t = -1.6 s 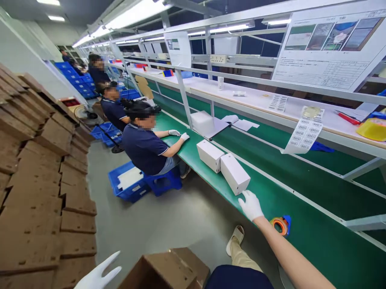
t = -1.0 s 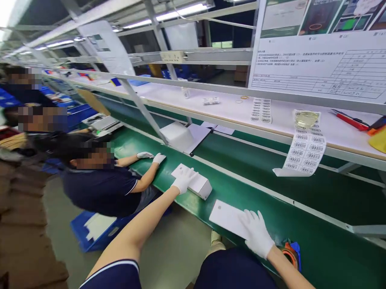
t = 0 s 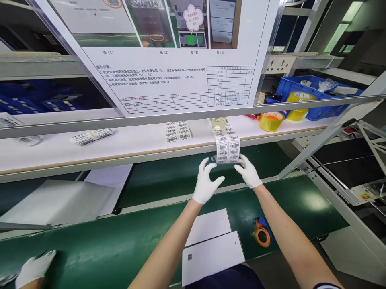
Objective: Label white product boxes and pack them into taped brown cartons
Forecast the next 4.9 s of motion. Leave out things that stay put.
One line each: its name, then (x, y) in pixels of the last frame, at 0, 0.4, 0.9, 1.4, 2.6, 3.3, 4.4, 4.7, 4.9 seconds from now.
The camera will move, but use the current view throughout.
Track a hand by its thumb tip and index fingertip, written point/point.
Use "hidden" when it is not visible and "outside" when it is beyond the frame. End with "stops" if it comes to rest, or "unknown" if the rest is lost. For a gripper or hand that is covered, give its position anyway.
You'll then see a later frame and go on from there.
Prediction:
long strip of barcode labels: (227, 147) (229, 154) (227, 149) (245, 145) (245, 145) (245, 145) (227, 153) (227, 152) (228, 150)
barcode label: hidden hidden (227, 169) (217, 253) (195, 269) hidden (194, 269) stops
left hand: (221, 178)/(216, 167) (229, 173)/(228, 163) (232, 173)/(230, 163) (176, 254)/(173, 235) (183, 286)/(181, 252) (184, 286)/(184, 254) (230, 171)/(220, 155) (230, 171)/(227, 158) (231, 169)/(230, 158)
right hand: (235, 165)/(238, 155) (243, 171)/(244, 160) (235, 172)/(231, 170) (217, 250)/(218, 252) (195, 265)/(195, 268) (178, 252)/(187, 230) (245, 169)/(244, 165) (246, 167)/(243, 161) (247, 167)/(242, 162)

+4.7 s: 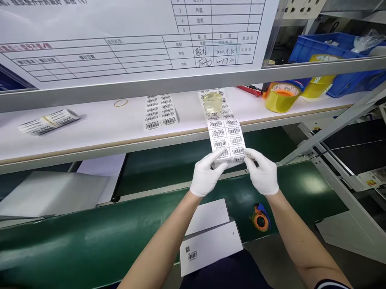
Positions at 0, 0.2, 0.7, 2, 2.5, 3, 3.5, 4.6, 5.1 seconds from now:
white product box: (210, 248) (210, 248) (210, 248) (210, 248) (210, 248) (210, 248) (210, 248) (214, 244) outside
white product box: (206, 217) (206, 217) (206, 217) (207, 216) (208, 216) (207, 216) (205, 217) (208, 215) outside
long strip of barcode labels: (226, 138) (227, 136) (244, 133) (244, 133) (244, 133) (244, 133) (244, 133) (244, 133) hidden
barcode label: (193, 256) (193, 256) (193, 256) (193, 256) (193, 256) (193, 256) (193, 256) (194, 252) outside
barcode label: (238, 159) (239, 159) (226, 210) (183, 225) (184, 225) (184, 225) (186, 224) (188, 222) outside
left hand: (227, 164)/(224, 148) (228, 162)/(227, 148) (175, 202)/(174, 191) (177, 236)/(175, 212) unknown
right hand: (248, 159)/(244, 151) (249, 159)/(242, 153) (232, 212)/(232, 212) (187, 220)/(187, 222) (188, 220)/(188, 222) (188, 219)/(195, 212) (205, 197)/(211, 188) (227, 201)/(220, 212) outside

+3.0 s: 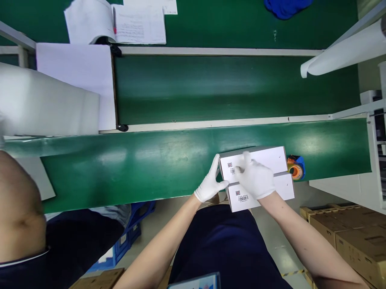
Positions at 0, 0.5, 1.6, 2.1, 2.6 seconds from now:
white product box: (261, 193) (261, 193) (261, 189) outside outside
white product box: (253, 164) (249, 165) (248, 161) (271, 256) outside
barcode label: (243, 197) (243, 197) (248, 196) outside outside
barcode label: (235, 170) (237, 170) (236, 168) outside outside
left hand: (230, 181)/(218, 154) (233, 181)/(220, 156) (227, 162)/(239, 167) outside outside
right hand: (241, 166)/(246, 158) (266, 144)/(271, 134) (282, 152)/(267, 161) (246, 284)/outside outside

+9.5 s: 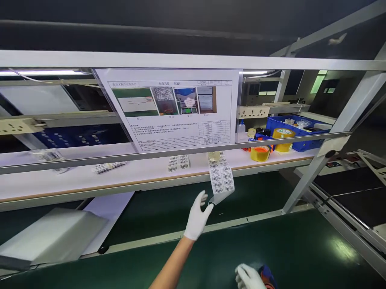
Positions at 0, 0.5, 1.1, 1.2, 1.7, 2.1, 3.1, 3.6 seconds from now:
blue and orange tape dispenser: (267, 278) (267, 278) (267, 278) (267, 278) (267, 278) (267, 278) (209, 282) hidden
left hand: (211, 205)/(205, 193) (225, 196)/(219, 180) (217, 195)/(211, 176) (219, 193)/(214, 177) (221, 192)/(215, 178) (204, 232)/(197, 218) (209, 264)/(215, 273) unknown
right hand: (232, 266)/(236, 273) (251, 205)/(248, 200) (260, 182)/(246, 178) (263, 183)/(247, 179) (275, 191)/(255, 197) (274, 262)/(281, 246) (255, 237)/(242, 236) (264, 238)/(253, 244)

